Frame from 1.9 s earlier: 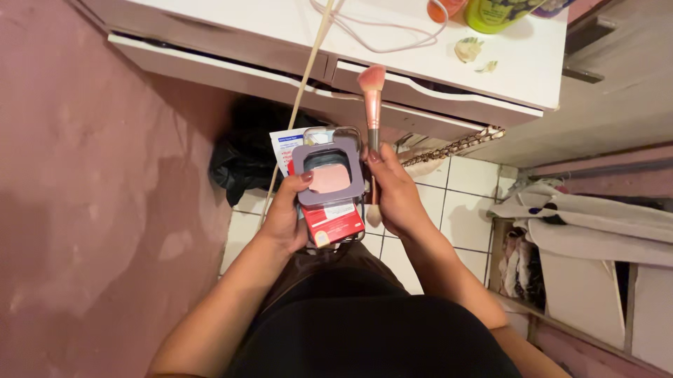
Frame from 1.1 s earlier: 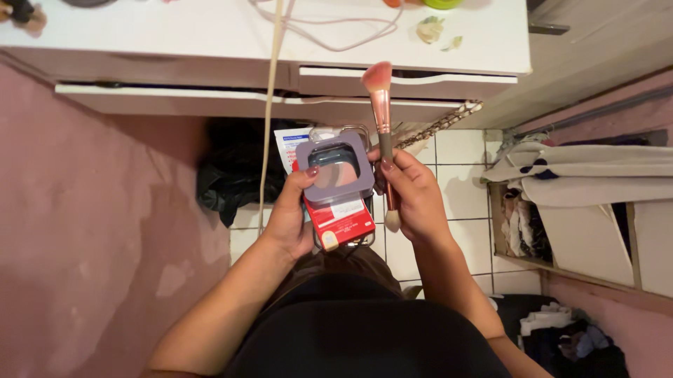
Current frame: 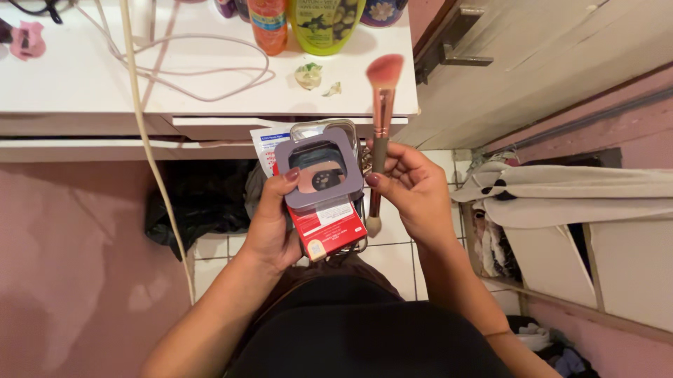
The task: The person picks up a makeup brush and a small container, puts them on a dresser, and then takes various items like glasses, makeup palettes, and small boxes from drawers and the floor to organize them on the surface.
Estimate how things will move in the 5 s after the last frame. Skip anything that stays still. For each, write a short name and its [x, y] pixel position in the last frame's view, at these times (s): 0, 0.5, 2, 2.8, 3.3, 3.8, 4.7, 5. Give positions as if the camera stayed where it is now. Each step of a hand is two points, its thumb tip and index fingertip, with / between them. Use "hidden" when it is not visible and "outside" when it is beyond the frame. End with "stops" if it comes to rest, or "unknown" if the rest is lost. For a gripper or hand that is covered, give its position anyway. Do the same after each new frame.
double-ended makeup brush: [380, 142] [374, 144] [437, 71] outside outside outside outside outside
purple square compact: [319, 168] [319, 172] [319, 149] [318, 112] [314, 105] [318, 112] [313, 119] [317, 126]
red box and clear phone case bundle: [328, 224] [328, 223] [324, 207] [326, 177] [322, 170] [325, 174] [321, 180] [326, 185]
black USB cable: hidden hidden [322, 249] [334, 220] [322, 216] [326, 220] [320, 227] [322, 233]
Salonpas packet: [270, 150] [269, 154] [270, 130] [266, 92] [259, 86] [263, 92] [259, 104] [262, 108]
left hand: [293, 172]/[332, 165] [292, 174]/[331, 171] [288, 148]/[329, 148] [285, 111]/[332, 119] [280, 104]/[320, 108] [285, 110]/[320, 111] [283, 124]/[319, 124] [287, 128]/[324, 128]
right hand: [370, 178]/[372, 143] [365, 179]/[363, 146] [422, 94]/[415, 74] outside outside outside outside [371, 130]/[375, 68]

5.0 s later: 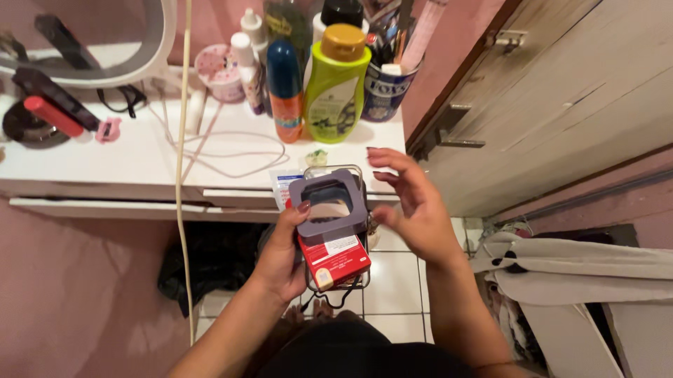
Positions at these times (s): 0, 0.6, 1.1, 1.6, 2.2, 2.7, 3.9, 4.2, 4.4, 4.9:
purple square compact: [328, 205] [330, 212] [406, 164] [380, 174] [373, 180] [380, 179] [381, 137] stops
red box and clear phone case bundle: [334, 254] [321, 262] [316, 257] [304, 262] [301, 265] [321, 265] [340, 254] [345, 255] [341, 260] [302, 262]
black USB cable: [329, 298] [323, 318] [326, 318] [321, 322] [318, 324] hidden hidden hidden hidden hidden
Salonpas packet: [284, 188] [279, 210] [279, 215] [264, 220] [260, 223] [283, 217] [307, 205] [306, 206] [291, 216] [252, 223]
left hand: [303, 206]/[334, 203] [295, 225]/[324, 218] [312, 244]/[324, 226] [299, 247]/[309, 228] [297, 250]/[307, 228] [318, 251]/[328, 230] [336, 239]/[351, 229] [344, 241]/[353, 225] [339, 251]/[340, 223] [294, 246]/[309, 228]
right hand: [371, 214]/[375, 165] [354, 235]/[352, 216] [448, 176]/[397, 162] [404, 159]/[389, 156] [373, 197]/[388, 149] [379, 213]/[381, 162] [424, 192]/[425, 166] [393, 222]/[371, 205] [384, 221]/[371, 204] [396, 213]/[380, 198]

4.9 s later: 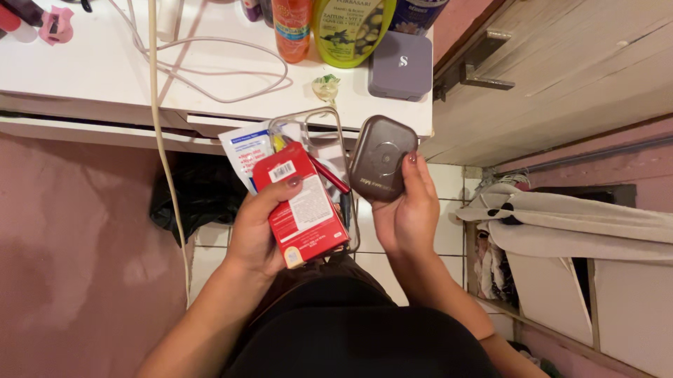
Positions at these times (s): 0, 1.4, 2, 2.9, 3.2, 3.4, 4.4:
red box and clear phone case bundle: [302, 202] [173, 230] [119, 228] [168, 214] [168, 213] [167, 215] [128, 187]
dark brown power bank: [383, 159] [236, 174] [224, 166] [227, 71] [218, 62] [209, 54] [189, 56]
black USB cable: hidden [208, 284] [134, 291] [188, 276] [186, 274] [185, 275] [215, 259]
Salonpas packet: [248, 153] [95, 189] [60, 169] [117, 160] [114, 159] [115, 160] [44, 157]
left hand: [294, 183]/[312, 166] [154, 217]/[169, 188] [103, 211]/[133, 188] [156, 197]/[180, 177] [154, 199]/[177, 177] [155, 200]/[176, 178] [102, 170]/[120, 148]
right hand: [409, 159]/[394, 141] [258, 175]/[258, 140] [247, 177]/[265, 138] [227, 103]/[270, 55] [210, 95]/[243, 42] [219, 94]/[238, 44] [228, 243]/[220, 250]

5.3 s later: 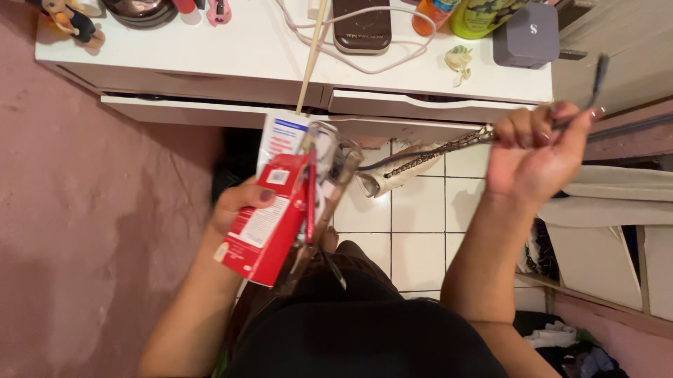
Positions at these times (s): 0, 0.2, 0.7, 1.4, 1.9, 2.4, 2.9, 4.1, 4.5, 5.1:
red box and clear phone case bundle: [273, 215] [284, 223] [316, 221] [238, 188] [327, 208] [315, 233] [325, 192] [333, 233] [338, 245] [323, 223]
black USB cable: [463, 145] [442, 177] [436, 173] [425, 167] [392, 143] [386, 130] hidden [383, 167] [375, 179] [391, 151]
Salonpas packet: [284, 142] [298, 141] [338, 137] [198, 115] [296, 157] [317, 165] [289, 135] [317, 181] [322, 197] [299, 171]
left hand: [265, 197]/[304, 182] [281, 201]/[318, 182] [313, 195]/[349, 192] [218, 185]/[254, 136] [333, 198]/[325, 170] [319, 224]/[335, 188] [331, 183]/[325, 153] [332, 221]/[343, 206] [339, 234]/[347, 217] [323, 211]/[330, 193]
right hand: [594, 117]/[562, 121] [531, 130]/[509, 121] [347, 243]/[345, 166] [450, 150]/[427, 153] [439, 123]/[418, 151] [437, 96]/[420, 131] [370, 172]/[330, 171] [393, 158]/[391, 162] [399, 176]/[370, 166] [418, 126]/[423, 136]

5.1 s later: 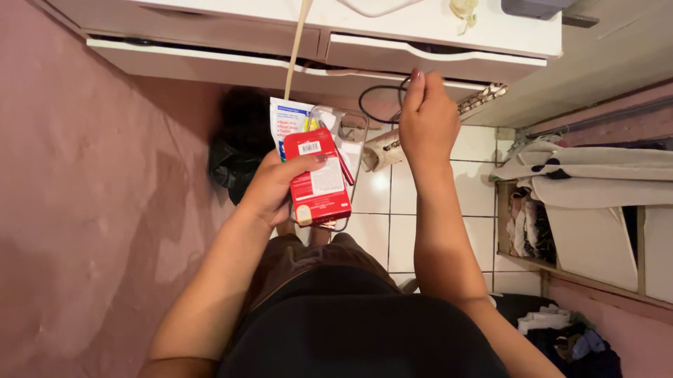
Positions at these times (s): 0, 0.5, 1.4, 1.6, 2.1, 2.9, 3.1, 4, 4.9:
red box and clear phone case bundle: [318, 175] [343, 141] [344, 195] [344, 195] [345, 195] [339, 181] [346, 185] [342, 150] [352, 210]
black USB cable: [387, 104] [379, 95] [428, 141] [527, 127] [382, 61] [386, 76] stops
Salonpas packet: [292, 121] [310, 93] [322, 137] [322, 134] [324, 132] [311, 117] [317, 121] [305, 100] [349, 156]
small white drawer: [434, 61] [434, 64] [437, 100] [437, 100] [437, 100] [437, 100] [438, 103] [429, 63] [436, 66]
left hand: [317, 162]/[324, 146] [343, 125]/[349, 111] [347, 181]/[352, 165] [347, 181]/[353, 165] [348, 182]/[354, 165] [339, 166]/[347, 147] [347, 171]/[353, 149] [342, 138]/[344, 120] [358, 205]/[367, 175]
right hand: [415, 75]/[420, 87] [389, 62]/[415, 57] [419, 130]/[437, 106] [567, 104]/[542, 79] [376, 84]/[362, 46] [392, 104]/[381, 70] [384, 124]/[388, 86] [388, 62]/[416, 56] [367, 140]/[364, 141]

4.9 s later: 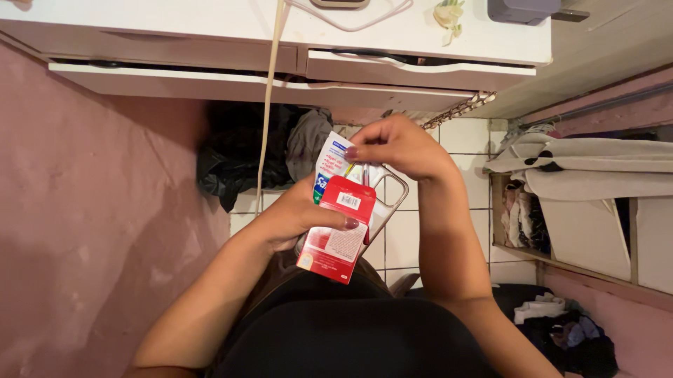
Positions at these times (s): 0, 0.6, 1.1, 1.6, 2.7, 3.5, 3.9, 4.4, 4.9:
red box and clear phone case bundle: [340, 226] [318, 202] [299, 179] [303, 180] [328, 198] [329, 199] [332, 204] [329, 173] [312, 162]
Salonpas packet: [334, 168] [411, 128] [389, 125] [400, 172] [366, 85] [362, 75] [371, 77] hidden hidden
small white drawer: [421, 71] [421, 71] [421, 78] [417, 104] [421, 109] [421, 109] [423, 108] [421, 76] [420, 68]
left hand: [345, 222]/[354, 187] [324, 193]/[331, 164] [299, 164]/[303, 141] [304, 164]/[302, 122] [333, 186]/[331, 150] [333, 188]/[336, 150] [339, 196]/[340, 143] [333, 163]/[324, 110] [317, 150]/[297, 122]
right hand: [352, 151]/[350, 152] [446, 83]/[433, 74] [405, 81]/[414, 74] [416, 132]/[419, 124] [389, 87]/[381, 67] [364, 80]/[377, 61] [378, 132]/[419, 128] [379, 79]/[421, 82] [329, 192]/[342, 137]

